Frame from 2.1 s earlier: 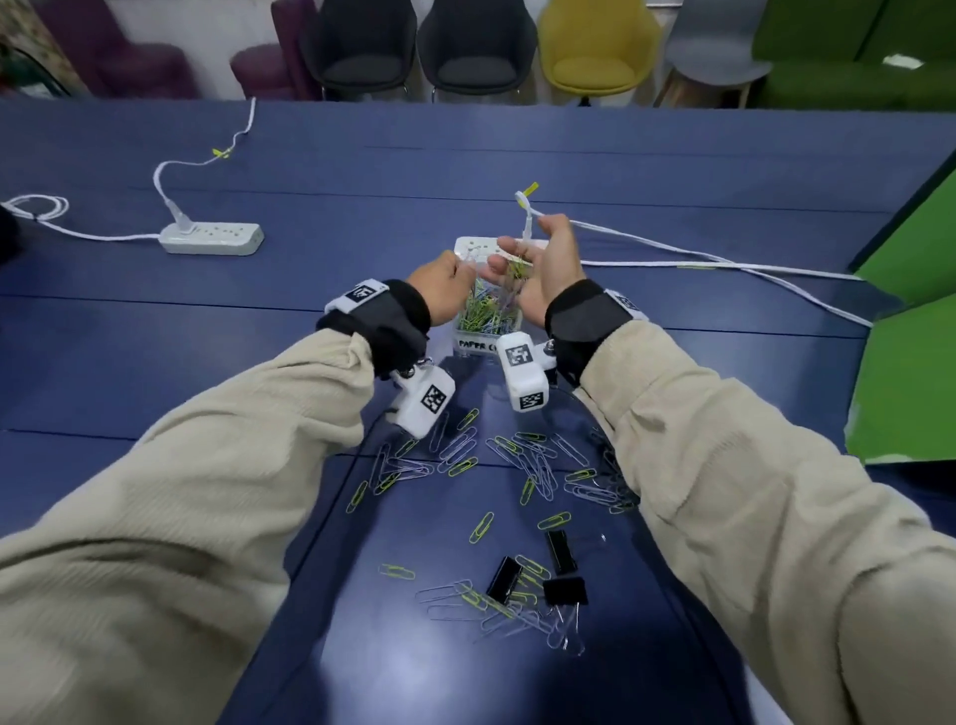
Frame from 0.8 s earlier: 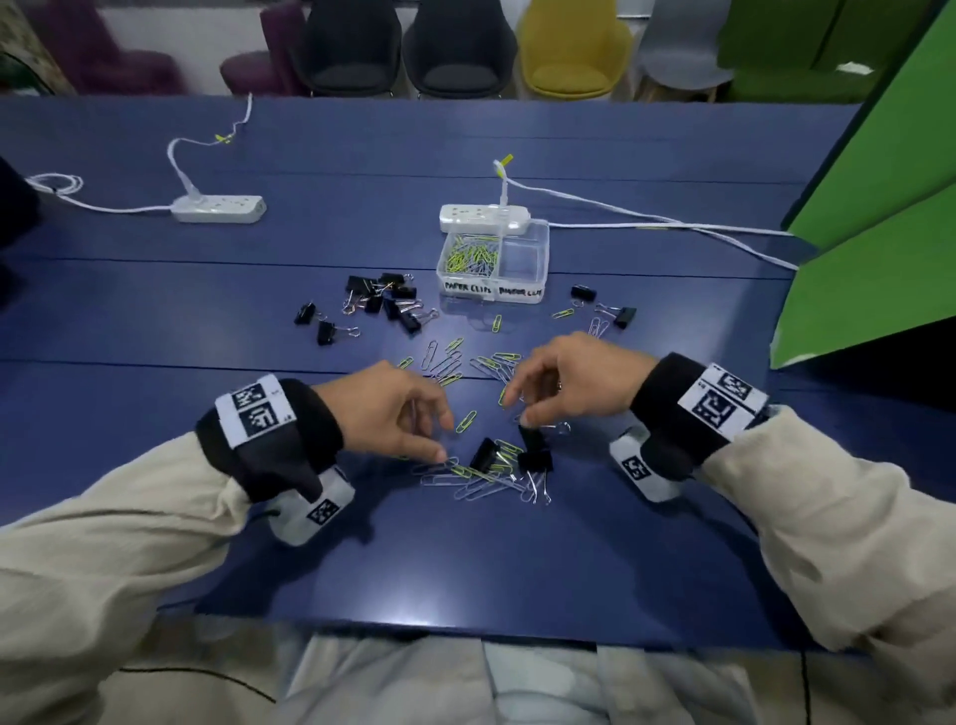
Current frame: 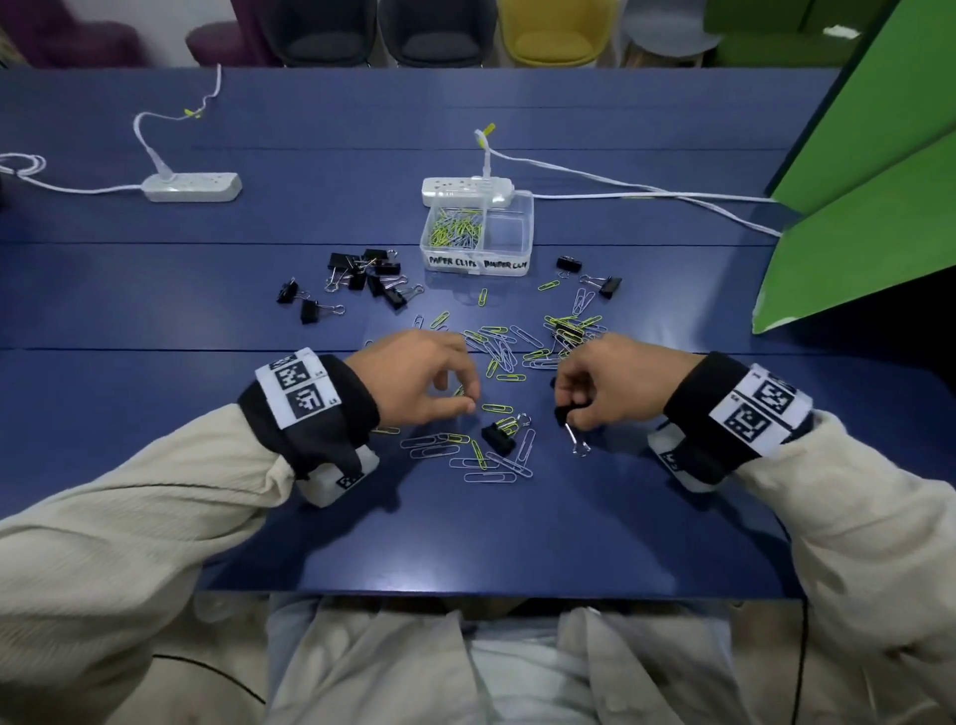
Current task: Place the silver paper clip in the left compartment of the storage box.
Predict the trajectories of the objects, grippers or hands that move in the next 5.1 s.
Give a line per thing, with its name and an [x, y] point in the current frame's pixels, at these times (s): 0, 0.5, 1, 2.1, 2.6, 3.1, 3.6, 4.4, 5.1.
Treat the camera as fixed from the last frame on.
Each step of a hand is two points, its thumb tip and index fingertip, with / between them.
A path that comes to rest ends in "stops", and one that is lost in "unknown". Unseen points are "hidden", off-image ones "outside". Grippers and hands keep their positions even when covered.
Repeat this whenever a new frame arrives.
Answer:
black binder clip: [497, 438] [502, 435] [309, 345] [297, 360] stops
black binder clip: [566, 417] [597, 425] [610, 420] hidden hidden hidden hidden hidden hidden
black binder clip: [543, 401] [566, 394] [592, 386] hidden hidden hidden hidden hidden hidden
bunch of mostly silver paper clips: hidden hidden hidden [496, 429] [546, 342] hidden hidden hidden [594, 383]
bunch of yellow and silver paper clips: hidden hidden hidden [468, 439] [468, 427] [447, 358] hidden hidden [411, 377]
left hand: [475, 406]/[472, 400] [503, 441]/[516, 429] [313, 355]/[297, 347] [459, 443]/[455, 425] [451, 430]/[447, 422] [439, 370]/[455, 372] [470, 345]/[446, 384] [511, 431]/[500, 423] [447, 334]/[418, 381]
right hand: [576, 420]/[568, 411] [604, 429]/[597, 415] [562, 374]/[557, 356] [512, 420]/[497, 424] [549, 342]/[537, 340] [586, 340]/[610, 358] [584, 342]/[593, 377] [579, 443]/[590, 436] [576, 355]/[572, 371]

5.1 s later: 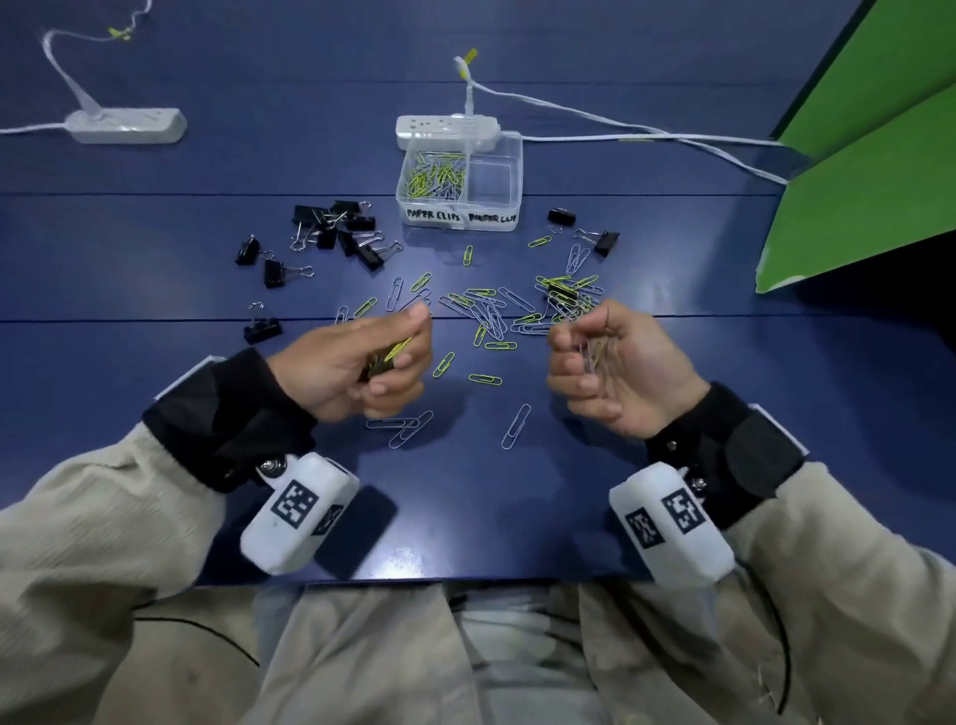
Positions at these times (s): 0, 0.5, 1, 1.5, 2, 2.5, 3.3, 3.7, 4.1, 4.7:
bunch of mostly silver paper clips: [593, 356] [578, 334] [562, 312] [547, 290] hidden hidden hidden [524, 263] [506, 246] [456, 144]
bunch of yellow and silver paper clips: [388, 356] [399, 378] [407, 396] [414, 411] [296, 287] [314, 359] [355, 331] [371, 320] [382, 298] [338, 227]
left hand: [429, 305]/[397, 359] [399, 354]/[345, 387] [412, 446]/[389, 406] [414, 420]/[394, 406] [316, 274]/[306, 292] [354, 253]/[320, 294] [357, 280]/[318, 311] [398, 332]/[338, 307] [373, 306]/[350, 304] [341, 191]/[321, 206]
right hand: [574, 324]/[570, 343] [513, 414]/[509, 392] [514, 430]/[515, 418] [523, 279]/[546, 297] [486, 252]/[503, 273] [463, 314]/[507, 294] [482, 241]/[491, 266] [511, 238]/[509, 254] [491, 221]/[487, 234] [451, 94]/[437, 135]

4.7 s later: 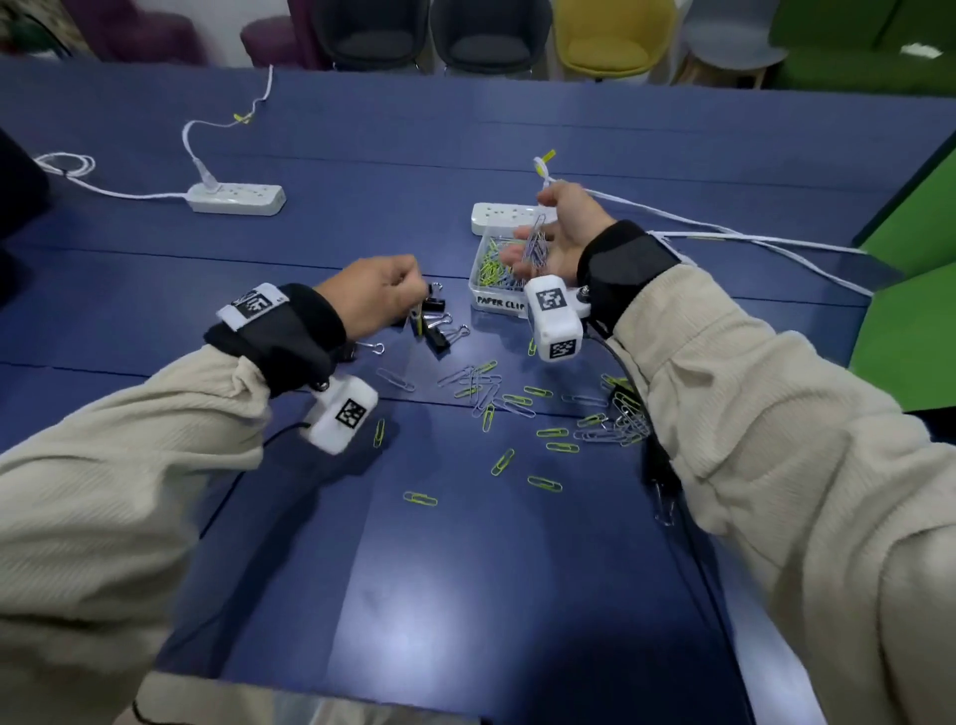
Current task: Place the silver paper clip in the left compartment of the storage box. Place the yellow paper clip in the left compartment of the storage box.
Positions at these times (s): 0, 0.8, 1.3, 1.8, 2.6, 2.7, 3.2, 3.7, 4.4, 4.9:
bunch of yellow and silver paper clips: [417, 318] [512, 259] hidden hidden hidden hidden hidden hidden hidden hidden
left hand: [424, 286]/[404, 298] [511, 225]/[518, 241] [526, 208]/[539, 219] [425, 429]/[417, 375] [391, 420]/[374, 405] [406, 433]/[384, 424] [382, 412]/[361, 389] [462, 413]/[443, 405] [420, 511]/[389, 481] [473, 433]/[466, 420]
right hand: [535, 202]/[517, 236] [549, 178]/[534, 217] [546, 196]/[532, 231] [651, 345]/[624, 341] [646, 408]/[635, 397] [630, 396]/[619, 387] [620, 402]/[613, 388] [632, 401]/[617, 377] [603, 409]/[628, 393] [616, 390]/[623, 391]

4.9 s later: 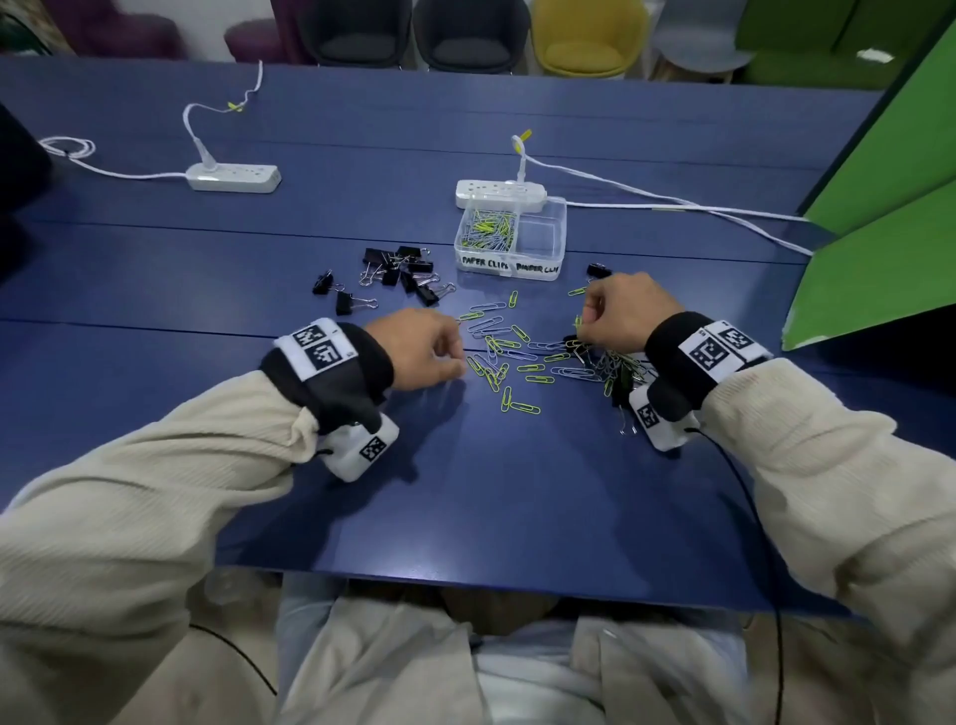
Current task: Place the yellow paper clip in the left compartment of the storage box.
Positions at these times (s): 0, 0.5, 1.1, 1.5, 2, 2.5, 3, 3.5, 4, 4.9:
black binder clip: [620, 396] [620, 396] [620, 396] [620, 396] [620, 396] [620, 396] [620, 396] [624, 403] [651, 394] hidden
black binder clip: [575, 344] [576, 340] [575, 313] [612, 289] [652, 311] [688, 330] [685, 325] [681, 318] [681, 318] hidden
left hand: [460, 366]/[454, 357] [493, 358]/[474, 361] [536, 399]/[542, 360] [552, 354]/[549, 323] [573, 307]/[583, 295] [601, 315]/[625, 302] [590, 369]/[615, 357] [587, 386]/[616, 365] [596, 397]/[622, 374] [497, 366]/[485, 297]
right hand: [587, 329]/[592, 330] [585, 342]/[575, 320] [574, 320]/[569, 308] [584, 308]/[598, 285] [606, 304]/[603, 295] [679, 318]/[672, 313] [664, 374]/[661, 372] [609, 402]/[663, 388] [643, 401]/[634, 379] [579, 358]/[619, 344]

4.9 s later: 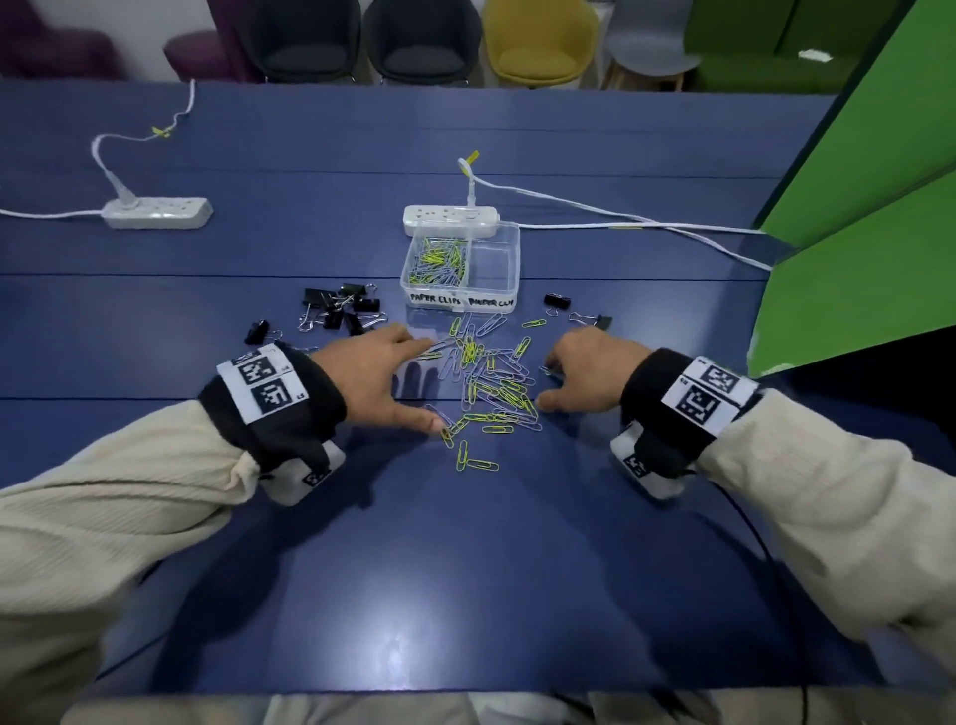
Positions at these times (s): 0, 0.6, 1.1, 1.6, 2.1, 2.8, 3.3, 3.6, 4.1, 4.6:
bunch of silver and yellow paper clips: hidden [500, 361] [501, 348] [454, 232] hidden hidden hidden hidden hidden hidden
bunch of yellow and silver paper clips: hidden [465, 353] [463, 337] [434, 257] hidden hidden hidden hidden hidden hidden
bunch of silver and yellow paper clips: hidden hidden hidden hidden hidden hidden hidden [523, 384] [502, 376] [492, 378]
bunch of yellow and silver paper clips: hidden hidden hidden hidden hidden hidden hidden [445, 407] [455, 388] [458, 391]
left hand: [444, 427]/[433, 339] [475, 384]/[475, 341] [453, 345]/[459, 343] [429, 259]/[426, 250] [414, 279]/[416, 275] [465, 365]/[480, 350] [458, 374]/[484, 359] [458, 481]/[476, 380] [459, 400]/[466, 379] [446, 389]/[466, 386]
right hand: [537, 402]/[578, 386] [505, 357]/[497, 354] [504, 341]/[504, 344] [456, 224]/[461, 219] [451, 230]/[449, 237] [543, 342]/[515, 339] [531, 385]/[519, 331] [514, 431]/[500, 362] [496, 397]/[497, 364] [506, 361]/[502, 375]

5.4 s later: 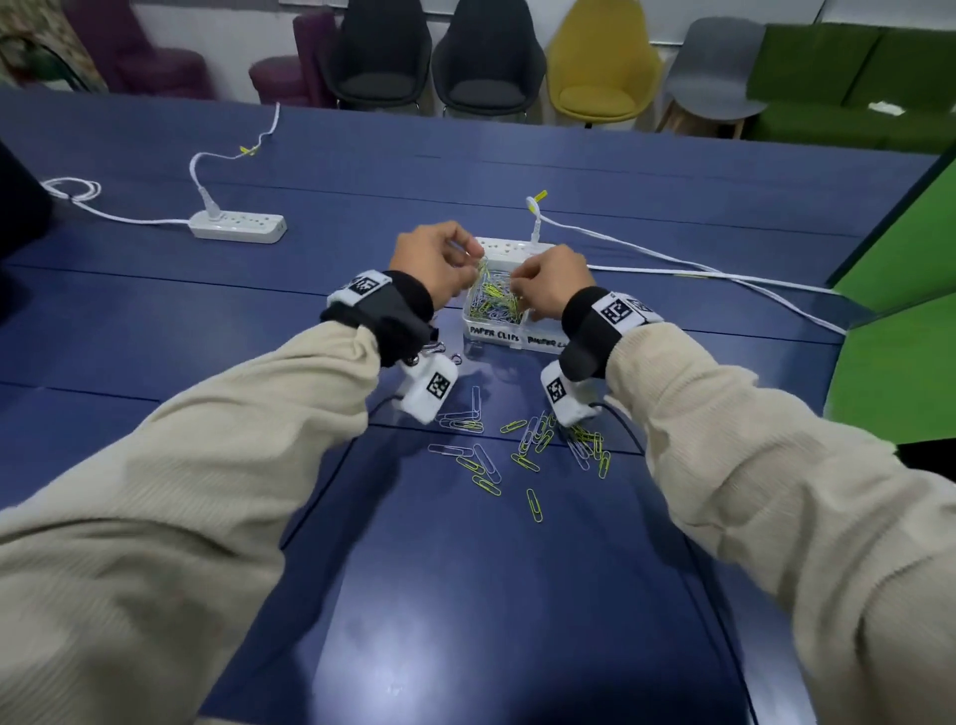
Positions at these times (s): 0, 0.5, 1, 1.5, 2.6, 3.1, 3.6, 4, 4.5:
small bunch of silver and yellow paper clips: hidden [585, 439] [572, 430] [567, 427] [590, 366] [580, 393] [570, 418] [563, 438] hidden
small bunch of mostly silver paper clips: [462, 422] [462, 422] [463, 433] [473, 435] [469, 438] [479, 405] [467, 378] hidden hidden
left hand: [472, 275]/[477, 260] [483, 328]/[490, 318] [484, 470]/[484, 429] [480, 444]/[490, 425] [471, 436]/[469, 426] [482, 407]/[486, 414] [472, 372]/[472, 383] [519, 388]/[510, 406] [537, 442]/[546, 427]
right hand: [512, 287]/[508, 289] [596, 421]/[576, 386] [570, 455]/[566, 418] [557, 437]/[570, 431] [593, 370]/[577, 353] [606, 379]/[634, 405] [569, 428]/[586, 425] [578, 422]/[568, 417] [575, 398]/[591, 410]

